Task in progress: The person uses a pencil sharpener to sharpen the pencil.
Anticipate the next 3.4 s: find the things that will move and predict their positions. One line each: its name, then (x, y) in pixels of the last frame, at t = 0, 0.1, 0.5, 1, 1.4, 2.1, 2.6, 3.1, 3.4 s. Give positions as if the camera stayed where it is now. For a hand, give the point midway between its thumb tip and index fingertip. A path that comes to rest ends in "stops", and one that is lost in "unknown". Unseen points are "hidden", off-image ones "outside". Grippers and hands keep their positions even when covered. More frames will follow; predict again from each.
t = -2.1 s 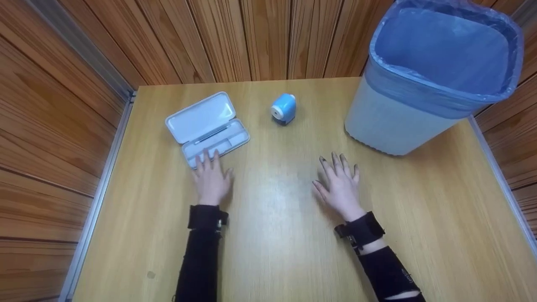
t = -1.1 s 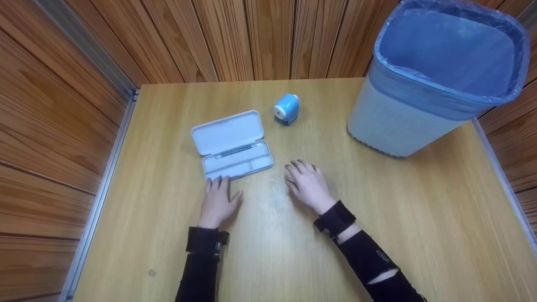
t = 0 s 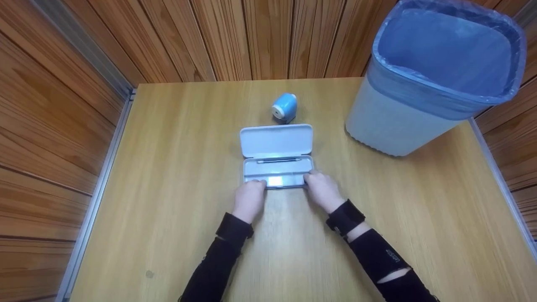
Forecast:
light gray pencil case: (278, 157) (282, 156) (293, 155) (305, 154) (311, 154) stops
black pencil: (279, 160) (283, 159) (293, 158) (308, 156) (311, 158) (294, 164) (263, 168) (249, 174) (242, 177)
left hand: (264, 190) (268, 189) (280, 173) (295, 159) (301, 157) (277, 168) (252, 177) (239, 183) (232, 186)
right hand: (310, 183) (314, 184) (324, 185) (337, 185) (343, 183) (338, 177) (301, 112) (283, 102) (283, 108)

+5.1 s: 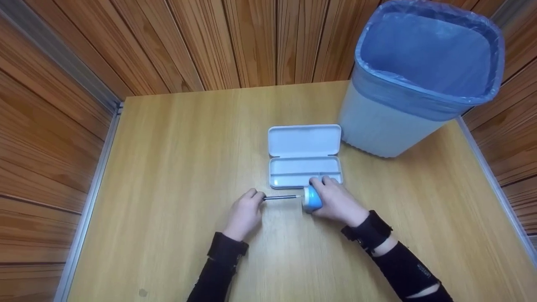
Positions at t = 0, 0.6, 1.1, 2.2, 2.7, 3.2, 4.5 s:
black pencil: (279, 197) (285, 197) (283, 196) (282, 197) (268, 199) stops
left hand: (267, 200) (273, 199) (271, 198) (276, 199) (306, 196) (314, 199) (314, 202)
right hand: (313, 198) (310, 199) (307, 197) (307, 198) (330, 215) (330, 216) (331, 188)

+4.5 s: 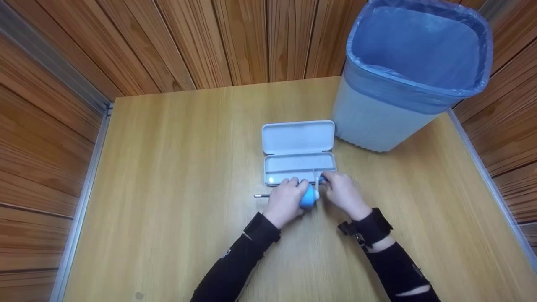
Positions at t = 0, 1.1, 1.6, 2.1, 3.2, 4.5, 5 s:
right hand: (326, 183) (327, 204) (329, 215) (334, 218) (328, 183) (330, 208) (337, 218)

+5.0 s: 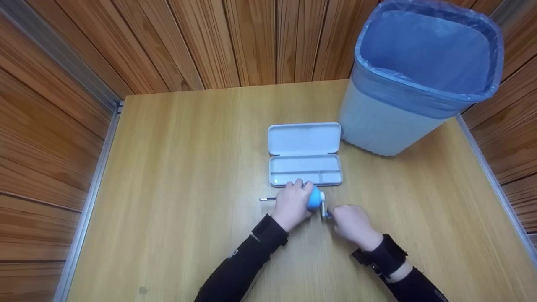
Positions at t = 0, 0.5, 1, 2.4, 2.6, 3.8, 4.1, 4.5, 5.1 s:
right hand: (341, 220) (339, 211) (334, 192) (333, 206) (333, 209) (334, 195) (335, 191) (333, 187) (330, 198)

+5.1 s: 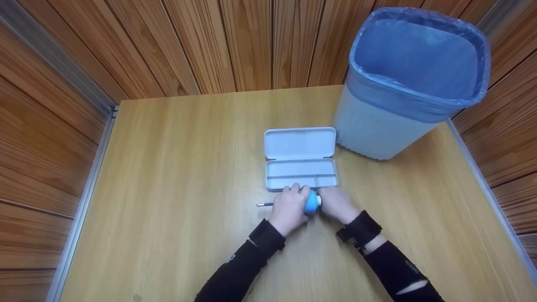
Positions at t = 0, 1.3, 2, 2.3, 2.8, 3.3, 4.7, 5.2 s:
right hand: (326, 202) (333, 207) (330, 191) (328, 191) (326, 195) (326, 202) (335, 218) (335, 208)

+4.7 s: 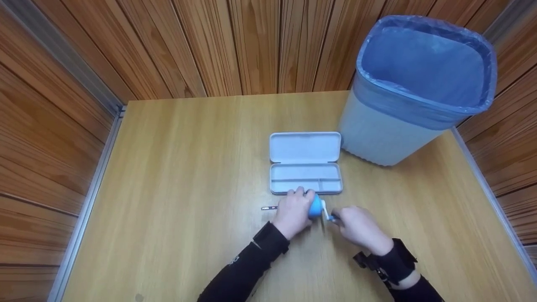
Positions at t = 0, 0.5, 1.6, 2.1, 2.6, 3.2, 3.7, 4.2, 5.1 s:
right hand: (339, 222) (338, 212) (332, 195) (330, 199) (330, 207) (334, 218) (338, 230) (339, 223) (333, 194)

